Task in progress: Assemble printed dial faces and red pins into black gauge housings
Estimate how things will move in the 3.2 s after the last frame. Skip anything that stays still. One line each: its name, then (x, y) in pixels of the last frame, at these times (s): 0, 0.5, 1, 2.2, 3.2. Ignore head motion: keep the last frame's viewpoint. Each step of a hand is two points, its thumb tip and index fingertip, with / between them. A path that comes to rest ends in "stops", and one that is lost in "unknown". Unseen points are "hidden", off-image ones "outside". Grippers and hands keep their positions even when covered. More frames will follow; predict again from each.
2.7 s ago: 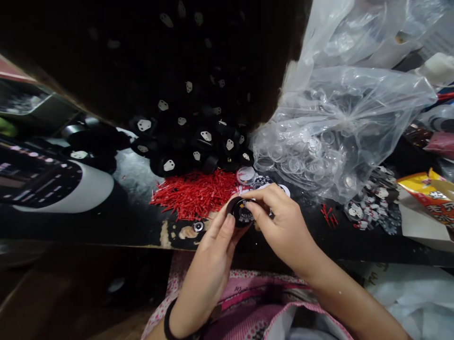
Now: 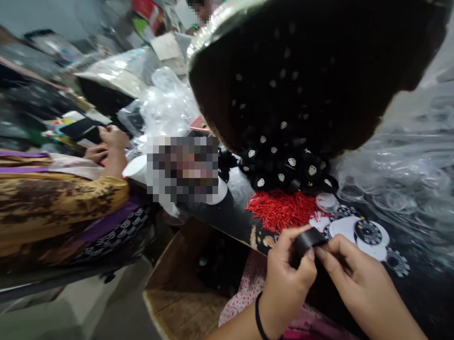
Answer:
black round gauge housing: (309, 243) (311, 233) (316, 236) (326, 247) hidden
black round gauge housing: (260, 182) (260, 182) (260, 182) (260, 182) (265, 216)
clear plastic lens cover: hidden hidden (386, 196) (328, 247) hidden
left hand: (310, 247)/(309, 232) (312, 236)/(310, 224) (308, 238)/(307, 223) (331, 257)/(326, 238) (276, 220)/(270, 203)
right hand: (315, 246)/(326, 268) (326, 238)/(322, 241) (378, 202)/(371, 194) (336, 222)/(336, 245) (363, 231)/(364, 216)

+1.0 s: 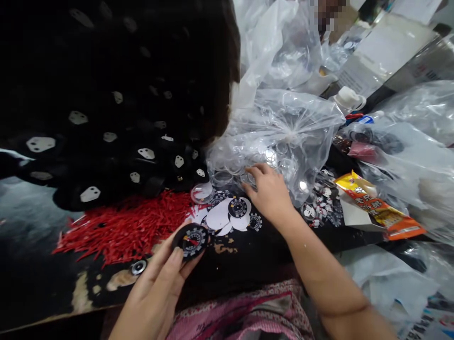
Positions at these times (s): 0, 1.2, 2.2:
black round gauge housing: (191, 242) (191, 255) hidden
black round gauge housing: (89, 192) (89, 192) (85, 259)
clear plastic lens cover: (248, 178) (193, 253) hidden
left hand: (177, 251)/(180, 231) (197, 263)/(197, 241) (112, 256)/(110, 227)
right hand: (243, 186)/(239, 179) (195, 223)/(203, 246) (236, 214)/(237, 200)

